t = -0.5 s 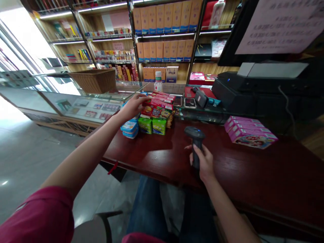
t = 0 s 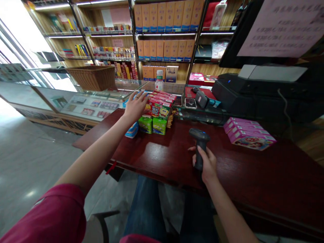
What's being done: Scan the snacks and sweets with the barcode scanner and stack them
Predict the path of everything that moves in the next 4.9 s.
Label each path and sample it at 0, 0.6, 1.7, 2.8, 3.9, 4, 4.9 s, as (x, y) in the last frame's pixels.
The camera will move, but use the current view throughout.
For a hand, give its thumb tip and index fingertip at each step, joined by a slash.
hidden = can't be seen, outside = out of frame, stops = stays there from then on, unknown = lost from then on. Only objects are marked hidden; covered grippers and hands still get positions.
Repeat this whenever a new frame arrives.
black barcode scanner: (200, 146) (251, 156) (275, 169) (208, 150) (265, 159) (282, 160) (266, 153)
pink snack box: (253, 140) (253, 140) (243, 140) (158, 142) (149, 130) stops
pink snack box: (249, 130) (249, 130) (249, 130) (249, 130) (249, 130) (249, 130) (213, 129)
left hand: (149, 109)/(153, 98) (201, 138)/(209, 128) (224, 139)/(232, 134) (146, 139)/(153, 133) (181, 145)/(191, 134) (201, 147)/(214, 137) (200, 129)/(207, 124)
right hand: (197, 145)/(196, 147) (243, 153)/(246, 154) (266, 166)/(268, 170) (203, 151)/(204, 148) (270, 159)/(260, 155) (284, 159)/(275, 157) (268, 156)/(255, 153)

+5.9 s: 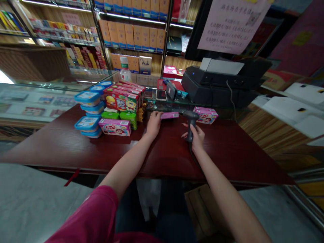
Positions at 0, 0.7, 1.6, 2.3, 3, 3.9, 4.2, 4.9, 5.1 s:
black barcode scanner: (191, 124) (168, 136) (209, 129) (228, 124) (199, 136) (197, 136) (181, 134) (168, 132) (187, 128)
pink snack box: (169, 115) (122, 142) (112, 130) stops
pink snack box: (206, 117) (206, 117) (206, 117) (207, 115) (172, 119) (171, 130) (146, 147) (111, 140) (115, 142)
left hand: (158, 119)/(163, 113) (108, 143)/(116, 134) (143, 141)/(155, 129) (198, 119)/(202, 111) (161, 122)/(166, 117) (162, 130)/(167, 123) (136, 148)/(144, 140) (101, 146)/(101, 132) (119, 150)/(113, 130)
right hand: (190, 124)/(189, 125) (168, 134)/(168, 136) (205, 125)/(206, 127) (225, 121)/(226, 123) (198, 139)/(196, 137) (193, 139)/(193, 137) (177, 137)/(178, 135) (164, 131)/(167, 132) (183, 126)/(185, 128)

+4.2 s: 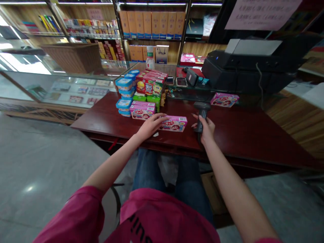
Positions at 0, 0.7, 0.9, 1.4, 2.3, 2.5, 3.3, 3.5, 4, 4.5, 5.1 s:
black barcode scanner: (202, 114) (190, 113) (208, 111) (261, 114) (249, 114) (236, 117) (235, 118) (219, 116) (193, 114) (195, 114) (196, 115)
pink snack box: (171, 124) (141, 118) (145, 119) (140, 114) stops
pink snack box: (225, 101) (225, 101) (225, 101) (225, 101) (221, 105) (212, 105) (206, 126) (185, 134) (140, 124) (138, 122) (138, 122)
left hand: (162, 124)/(169, 118) (134, 122)/(135, 111) (148, 125)/(145, 108) (215, 123)/(223, 107) (210, 105)/(213, 101) (202, 106)/(206, 102) (193, 123)/(201, 115) (175, 131)/(181, 123) (129, 123)/(133, 117) (125, 123)/(122, 113) (124, 107)/(124, 101)
right hand: (199, 116)/(199, 116) (187, 112)/(188, 114) (204, 109)/(205, 111) (257, 110)/(256, 113) (245, 117)/(245, 117) (233, 121)/(235, 121) (229, 119)/(230, 119) (215, 117)/(216, 116) (188, 115)/(191, 114) (191, 117)/(192, 116) (193, 116)/(194, 116)

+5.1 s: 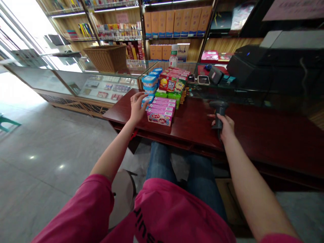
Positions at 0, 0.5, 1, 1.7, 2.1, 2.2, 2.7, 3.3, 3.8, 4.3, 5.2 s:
black barcode scanner: (219, 113) (220, 113) (222, 113) (241, 118) (240, 118) (239, 118) (250, 118) outside outside outside (203, 108)
blue-lidded snack tub: (147, 99) (148, 99) (153, 78) (210, 104) (209, 105) (209, 105) (216, 108) (256, 122) (273, 105) stops
left hand: (148, 102)/(149, 96) (148, 106)/(149, 98) (148, 80)/(151, 78) (203, 103)/(209, 103) (202, 103)/(208, 105) (202, 103)/(209, 105) (216, 107)/(215, 103) (246, 123)/(257, 121) (271, 107)/(270, 106) (269, 109)/(288, 103) (144, 99)/(149, 91)
right hand: (216, 113)/(217, 114) (217, 114)/(217, 113) (220, 113)/(218, 113) (239, 122)/(235, 121) (236, 123)/(234, 122) (236, 123)/(233, 122) (248, 120)/(245, 121) (317, 115)/(316, 121) (313, 115)/(316, 119) (309, 116)/(323, 117) (200, 114)/(199, 108)

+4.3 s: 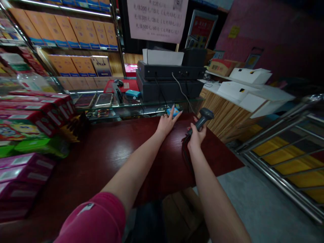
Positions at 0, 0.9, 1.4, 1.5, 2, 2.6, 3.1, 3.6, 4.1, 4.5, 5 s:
black barcode scanner: (201, 122) (58, 173) (66, 172) (66, 173) (80, 165) (145, 157) (131, 162) (136, 160) (192, 135) (196, 120) (197, 120)
blue-lidded snack tub: outside outside outside outside outside (106, 138) (114, 135) (115, 135) (152, 129) (176, 109) (177, 107)
left hand: (171, 120)/(180, 112) outside outside outside outside (92, 141)/(105, 139) (102, 137)/(109, 135) (105, 137)/(111, 133) (153, 133)/(151, 129) (173, 112)/(176, 109) (178, 111)/(180, 113)
right hand: (191, 122)/(199, 120) (53, 188)/(56, 170) (62, 182)/(60, 170) (62, 182)/(59, 171) (79, 175)/(77, 166) (146, 168)/(139, 159) (133, 176)/(131, 169) (137, 174)/(135, 166) (186, 134)/(189, 135) (188, 122)/(194, 121) (190, 122)/(194, 121)

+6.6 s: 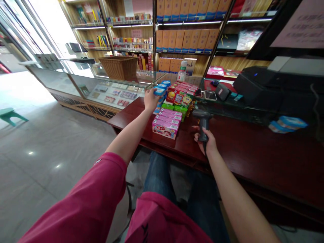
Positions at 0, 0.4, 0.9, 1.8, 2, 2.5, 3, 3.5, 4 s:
black barcode scanner: (203, 123) (220, 125) (252, 134) (262, 137) (307, 147) outside outside outside (309, 137)
blue-lidded snack tub: (159, 91) (205, 99) (218, 120) (221, 121) (236, 126) (306, 115) (323, 117) (320, 115) (320, 114)
left hand: (160, 97)/(158, 90) (196, 99)/(196, 96) (214, 119)/(217, 117) (218, 118)/(216, 118) (234, 123)/(231, 122) (304, 116)/(301, 113) (311, 123)/(320, 115) (311, 121)/(318, 119) (273, 80)/(271, 78)
right hand: (202, 129)/(198, 127) (219, 129)/(215, 129) (252, 140)/(246, 139) (259, 141)/(256, 142) (297, 145)/(296, 150) (323, 143)/outside (321, 142)/outside (320, 143)/outside (296, 137)/(295, 137)

